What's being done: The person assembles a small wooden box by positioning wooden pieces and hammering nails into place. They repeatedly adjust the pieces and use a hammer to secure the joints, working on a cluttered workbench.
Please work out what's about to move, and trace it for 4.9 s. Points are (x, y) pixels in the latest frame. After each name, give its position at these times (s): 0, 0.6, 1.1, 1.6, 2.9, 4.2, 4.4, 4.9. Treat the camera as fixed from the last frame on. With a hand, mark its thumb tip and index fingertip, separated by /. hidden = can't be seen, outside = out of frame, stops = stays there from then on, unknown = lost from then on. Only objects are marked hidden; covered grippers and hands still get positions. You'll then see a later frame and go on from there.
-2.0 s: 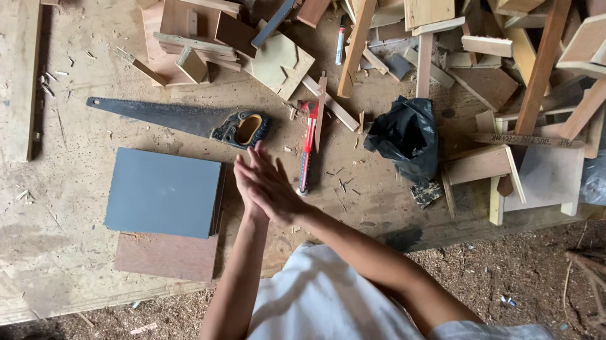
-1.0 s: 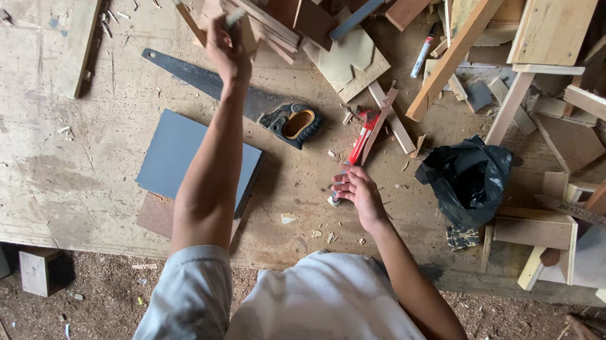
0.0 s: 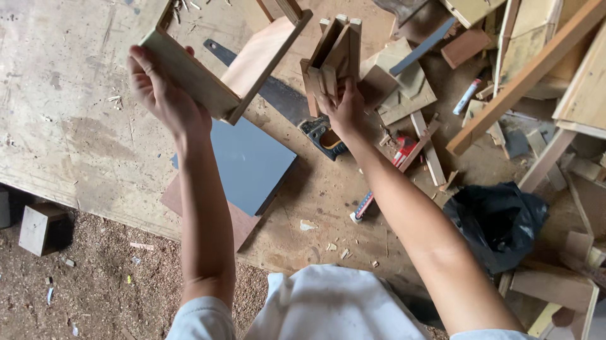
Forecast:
small wooden stool: (244, 64) (247, 104) (303, 158) (334, 245) (322, 264) (336, 242) (331, 248) (327, 225)
pale wooden stool leg: hidden hidden hidden hidden (319, 238) (317, 264) (323, 266) (318, 264)
layered plywood box assembly: (331, 64) (345, 21) (345, 21) hidden hidden hidden hidden hidden
left hand: (134, 54)/(162, 60) (168, 105)/(191, 96) (198, 153)/(215, 145) (246, 239)/(267, 230) (337, 304)/(327, 285) (312, 268)/(308, 266) (321, 292)/(314, 268) (322, 266)/(322, 260)
right hand: (318, 96)/(333, 87) (337, 64)/(333, 58) (330, 155)/(308, 150) (371, 227)/(351, 209) (355, 231)/(348, 221) (346, 231)/(362, 208) (345, 231)/(351, 211) (342, 220)/(351, 203)

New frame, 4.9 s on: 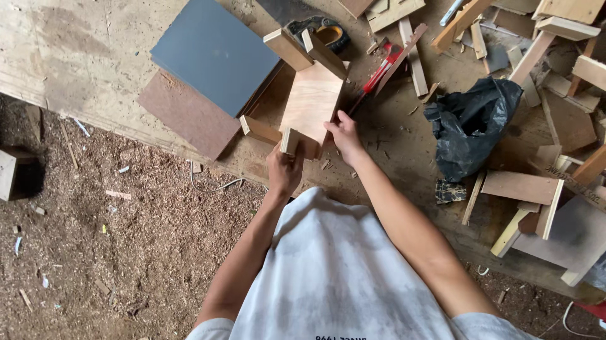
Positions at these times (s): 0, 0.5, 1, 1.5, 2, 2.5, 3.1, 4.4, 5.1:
small wooden stool: (310, 99) (309, 92) (309, 94) (299, 98) (313, 103) (311, 111) (308, 103) (311, 92) (317, 95)
red claw hammer: (377, 76) (374, 78) (385, 84) (399, 76) (399, 96) (388, 114) (398, 119) (383, 145) (492, 176)
pale wooden stool leg: (299, 144) (288, 139) (298, 144) (302, 149) (283, 144) (302, 134) (298, 120) (301, 116) (305, 112)
thin reddish wood strip: (401, 58) (401, 58) (409, 56) (382, 102) stops
left hand: (303, 143)/(303, 142) (290, 137)/(293, 142) (300, 142)/(296, 129) (308, 147)/(309, 137) (275, 139)/(276, 128) (309, 137)/(312, 133) (293, 122)/(303, 125) (293, 118)/(307, 118) (295, 111)/(312, 112)
right hand: (326, 121)/(336, 108) (361, 103)/(369, 98) (369, 99)/(379, 88) (389, 95)/(397, 89) (381, 107)/(387, 109) (377, 123)/(378, 126) (386, 153)/(379, 161) (376, 167)/(373, 171) (422, 182)/(411, 177)

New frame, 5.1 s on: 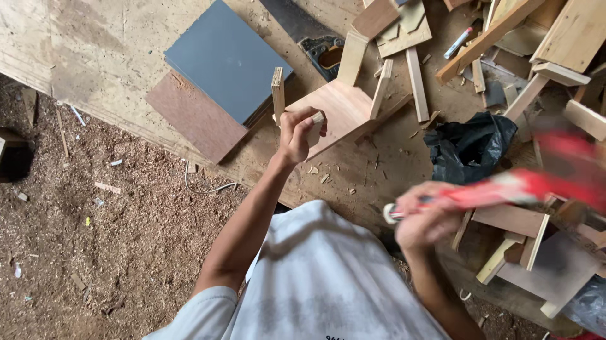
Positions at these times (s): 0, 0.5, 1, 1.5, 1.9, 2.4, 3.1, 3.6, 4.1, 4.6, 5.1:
small wooden stool: (334, 109) (328, 128) (334, 106) (334, 106) (334, 106) (335, 117) (306, 162) (307, 186) (287, 172) (290, 161) (310, 164)
red claw hammer: (492, 192) (374, 169) (392, 192) (408, 200) (407, 193) (379, 189) (390, 192) (387, 206) (403, 201) (383, 188) (397, 178)
pale wooden stool leg: (315, 125) (305, 97) (329, 133) (411, 120) (417, 117) stops
left hand: (311, 121)/(325, 125) (271, 75)/(302, 75) (321, 114)/(321, 111) (362, 132)/(361, 120) (297, 131)/(277, 108) (317, 155)/(306, 142) (317, 205)/(299, 201) (345, 210)/(333, 204) (313, 190)/(301, 191) (261, 169)/(256, 170) (314, 202)/(303, 191)
right hand: (423, 197)/(412, 193) (370, 179)/(367, 191) (379, 201)/(383, 208) (391, 210)/(391, 215) (390, 201)/(393, 206) (372, 198)/(374, 210) (383, 202)/(386, 210) (379, 214)/(384, 221) (396, 208)/(399, 215) (380, 199)/(386, 205) (394, 186)/(398, 195)

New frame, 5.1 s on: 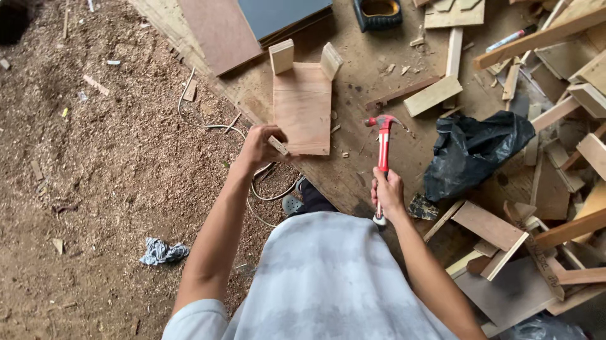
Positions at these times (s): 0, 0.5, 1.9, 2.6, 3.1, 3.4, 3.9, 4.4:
small wooden stool: (302, 109) (301, 104) (300, 83) (296, 86) (289, 86) (293, 83) (305, 93) (303, 94)
red claw hammer: (383, 162) (400, 164) (400, 164) (412, 157) (383, 117) (383, 106) (396, 117) (396, 104)
pale wooden stool leg: (433, 96) (430, 99) (357, 84) stops
left hand: (294, 155)/(286, 141) (328, 154)/(325, 138) (348, 111)/(345, 105) (341, 112)/(336, 115) (334, 114)/(330, 116) (340, 135)/(335, 105) (346, 139)/(347, 110) (339, 135)/(337, 82)
right hand: (377, 170)/(378, 180) (411, 121)/(421, 126) (380, 246)/(378, 222) (401, 156)/(408, 155) (376, 122)/(379, 117) (376, 115)/(381, 123) (391, 124)/(392, 136) (390, 109)/(392, 112)

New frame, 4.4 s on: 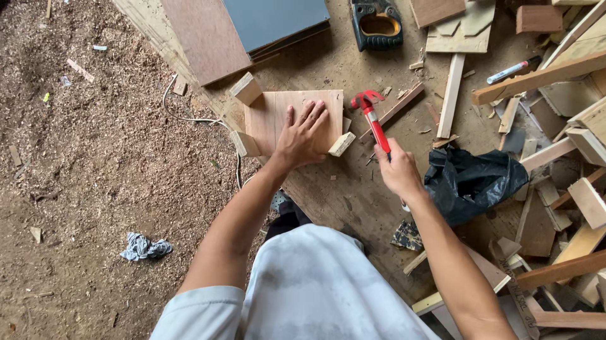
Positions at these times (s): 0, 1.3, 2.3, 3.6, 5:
small wooden stool: (289, 121) (290, 124) (289, 119) (271, 112) (281, 113)
red claw hammer: (382, 142) (386, 120) (371, 126) (381, 164) (373, 144)
left hand: (325, 163)/(325, 110) (327, 162)/(328, 112) (321, 165)/(328, 114) (311, 128)/(309, 124) (333, 144)/(327, 143)
right hand: (376, 146)/(378, 147) (382, 127)/(384, 131) (374, 123)/(379, 127) (379, 159)/(378, 170) (374, 148)/(373, 159)

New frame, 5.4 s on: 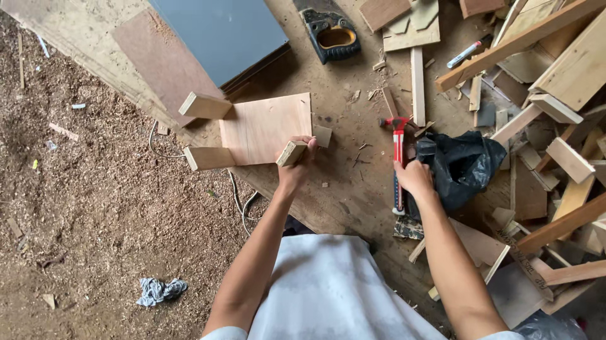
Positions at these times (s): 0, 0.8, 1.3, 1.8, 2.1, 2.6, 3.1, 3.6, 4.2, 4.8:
small wooden stool: (265, 130) (286, 106) (291, 104) (278, 133) (272, 133) (272, 126) (272, 121) (269, 124) (274, 129) (270, 119)
red claw hammer: (399, 161) (404, 150) (404, 150) (404, 150) (396, 156) (395, 155) (360, 141) (353, 120) (341, 131) (347, 132)
pale wooden stool leg: (322, 136) (322, 136) (322, 136) (376, 146) hidden hidden hidden hidden hidden hidden
small brown plywood rectangle: (384, 10) (384, 17) (361, 97) (330, 137) stops
left hand: (314, 143)/(312, 142) (337, 117)/(336, 114) (328, 125)/(328, 121) (323, 158)/(321, 156) (320, 153)/(315, 154) (314, 168)/(308, 128) (307, 151)/(310, 126) (303, 147)/(309, 127) (311, 150)/(310, 130) (309, 151)/(310, 130)
right hand: (395, 160)/(402, 169) (377, 38)/(413, 8) (360, 112)/(365, 100) (351, 148)/(359, 136) (382, 161)/(399, 146) (380, 153)/(388, 143) (356, 145)/(361, 141) (351, 131)/(355, 133) (344, 130)/(348, 125) (348, 133)/(353, 137)

